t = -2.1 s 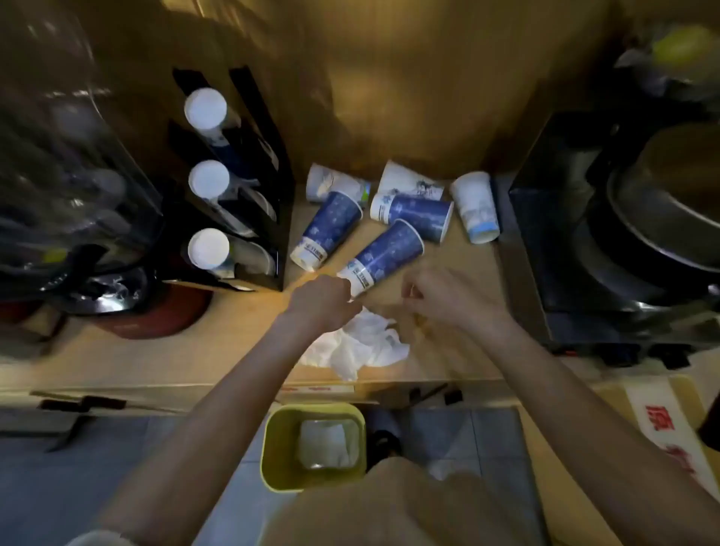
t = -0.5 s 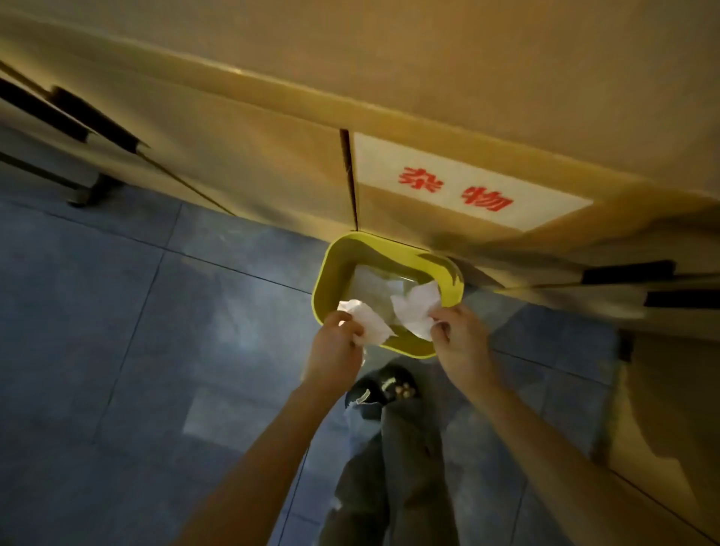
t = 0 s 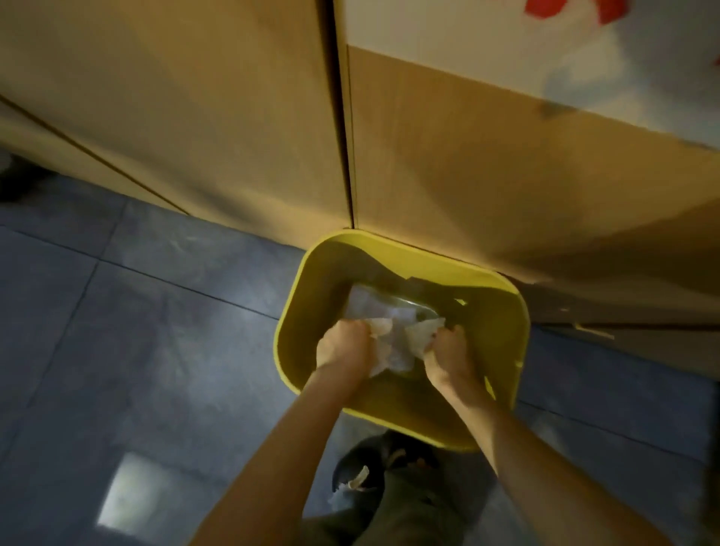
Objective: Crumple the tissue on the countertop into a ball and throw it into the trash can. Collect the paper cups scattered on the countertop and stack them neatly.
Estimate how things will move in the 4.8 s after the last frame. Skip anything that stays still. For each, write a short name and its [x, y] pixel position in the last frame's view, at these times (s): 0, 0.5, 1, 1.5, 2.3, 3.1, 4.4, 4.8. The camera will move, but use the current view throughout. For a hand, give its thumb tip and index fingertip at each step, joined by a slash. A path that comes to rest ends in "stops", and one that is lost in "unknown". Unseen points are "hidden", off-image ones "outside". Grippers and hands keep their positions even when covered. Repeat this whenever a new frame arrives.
white tissue: [379, 343] [545, 424] [545, 424] [545, 424] hidden hidden hidden hidden
white tissue: [423, 335] [406, 325] [498, 347] [498, 347] hidden hidden hidden hidden
left hand: [367, 336]/[362, 332] [382, 342]/[373, 332] unknown
right hand: [430, 338]/[431, 333] [422, 329]/[418, 313] unknown

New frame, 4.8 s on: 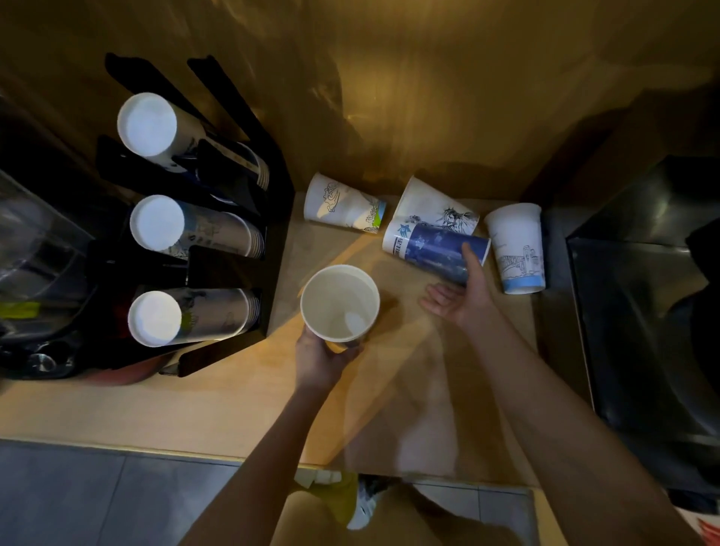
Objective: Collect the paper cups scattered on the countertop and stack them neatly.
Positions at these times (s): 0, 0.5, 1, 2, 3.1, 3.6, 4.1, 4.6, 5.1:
blue paper cup: [340, 321] [341, 318] [340, 327] [293, 326] [301, 317] stops
blue paper cup: [436, 249] [435, 226] [333, 284] [283, 287] stops
white paper cup with green-blue base: [434, 208] [434, 208] [434, 208] [434, 208] [434, 208] [432, 241] [427, 273] [404, 308] [398, 323]
white paper cup with blue base: [518, 248] [518, 248] [518, 248] [518, 248] [518, 248] [506, 247] [493, 283] [520, 226] [407, 285]
left hand: [358, 350]/[332, 326] [356, 351]/[330, 331] [361, 349]/[331, 318] [319, 336]/[282, 301] [404, 261]/[423, 208] [397, 245]/[412, 222] [408, 294]/[403, 252] [391, 290]/[422, 319] [394, 288]/[429, 314]
right hand: [456, 243]/[444, 271] [478, 229]/[460, 237] [328, 312]/[360, 221] [280, 329]/[305, 248] [492, 269]/[524, 226] [492, 279]/[526, 251] [470, 317]/[514, 288] [481, 278]/[524, 226] [407, 330]/[440, 269]

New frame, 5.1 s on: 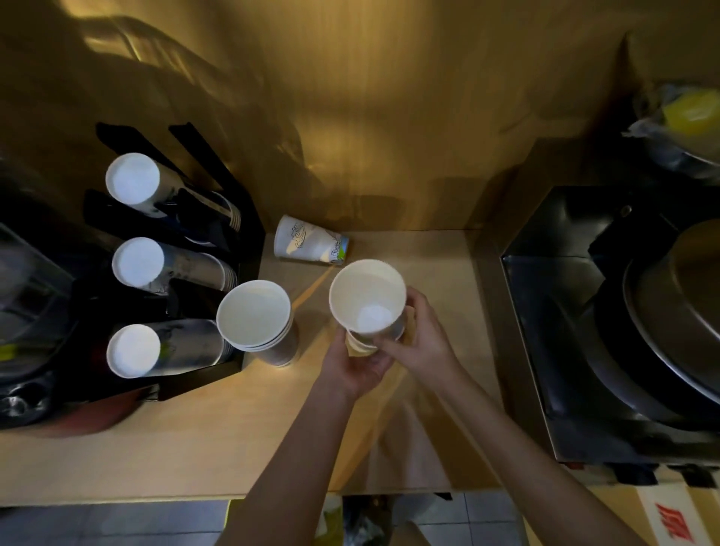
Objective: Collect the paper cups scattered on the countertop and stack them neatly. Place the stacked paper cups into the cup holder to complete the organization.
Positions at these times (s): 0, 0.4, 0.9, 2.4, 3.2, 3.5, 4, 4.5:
white paper cup with green-blue base: [364, 342] [362, 333] [355, 329] [358, 330] [358, 326] [371, 296] [137, 230] [2, 353]
white paper cup with green-blue base: [311, 242] [311, 242] [311, 242] [367, 223] [356, 297] [365, 260] [144, 329] hidden
left hand: [357, 309]/[392, 331] [347, 308]/[376, 325] [378, 331]/[339, 283] [376, 333]/[340, 286] [378, 329]/[335, 290] [390, 305]/[338, 242] [121, 305]/[128, 246] outside
right hand: [370, 343]/[395, 288] [358, 334]/[388, 279] [355, 304]/[371, 286] [350, 285]/[370, 235] [360, 305]/[376, 276] [408, 238]/[401, 269] [116, 233]/[137, 303] [26, 423]/[55, 314]

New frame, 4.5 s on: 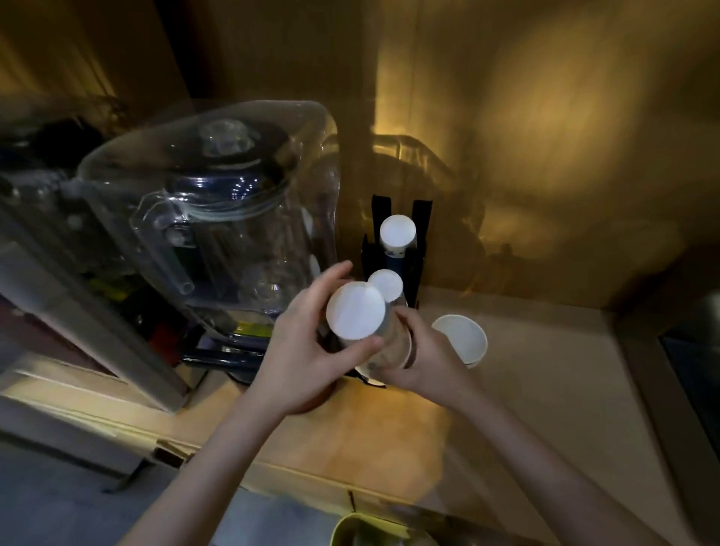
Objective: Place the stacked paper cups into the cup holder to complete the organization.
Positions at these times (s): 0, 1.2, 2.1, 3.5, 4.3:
blue paper cup: [456, 355] [456, 355] [454, 369] [404, 184] [397, 227]
white paper cup with green-blue base: [366, 323] [391, 357] [380, 346] stops
left hand: [384, 342]/[358, 262] [400, 352]/[391, 330] [477, 373]/[463, 305] [438, 181]/[400, 110] [417, 224]/[388, 193]
right hand: [366, 372]/[382, 307] [453, 337]/[453, 332] [492, 339]/[484, 347] [393, 232]/[406, 189] [413, 235]/[416, 213]

